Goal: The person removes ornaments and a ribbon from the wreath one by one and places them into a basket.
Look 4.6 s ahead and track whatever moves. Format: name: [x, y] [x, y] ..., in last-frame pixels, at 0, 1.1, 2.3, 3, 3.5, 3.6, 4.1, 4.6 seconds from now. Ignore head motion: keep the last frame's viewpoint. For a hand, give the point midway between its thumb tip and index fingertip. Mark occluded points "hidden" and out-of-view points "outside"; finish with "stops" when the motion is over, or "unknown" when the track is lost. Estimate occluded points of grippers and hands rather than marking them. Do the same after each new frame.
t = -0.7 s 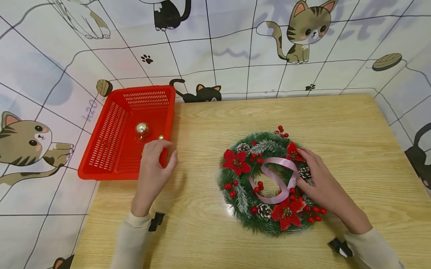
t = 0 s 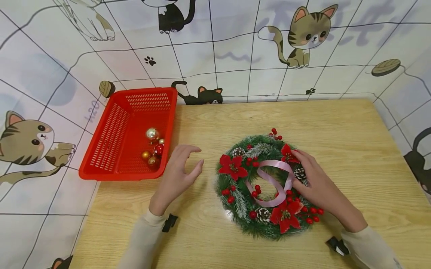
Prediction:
pink satin ribbon: [276, 180] [276, 180] [265, 179] [243, 172] [215, 165] [206, 162] [173, 167] [149, 145]
green Christmas wreath with red flowers: [267, 186] [261, 186] [257, 186] stops
left hand: [205, 158] [250, 167] [253, 163] [216, 146] [178, 135] [170, 133] [136, 131] [103, 120]
right hand: [295, 164] [286, 163] [283, 164] stops

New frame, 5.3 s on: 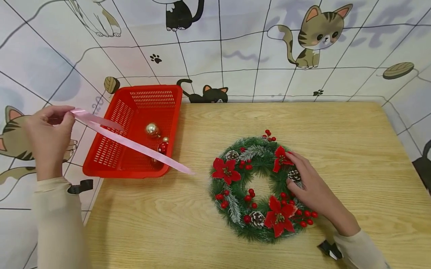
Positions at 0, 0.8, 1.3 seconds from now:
pink satin ribbon: [121, 139] [130, 151] [142, 157]
left hand: [74, 107] [115, 133] [141, 153]

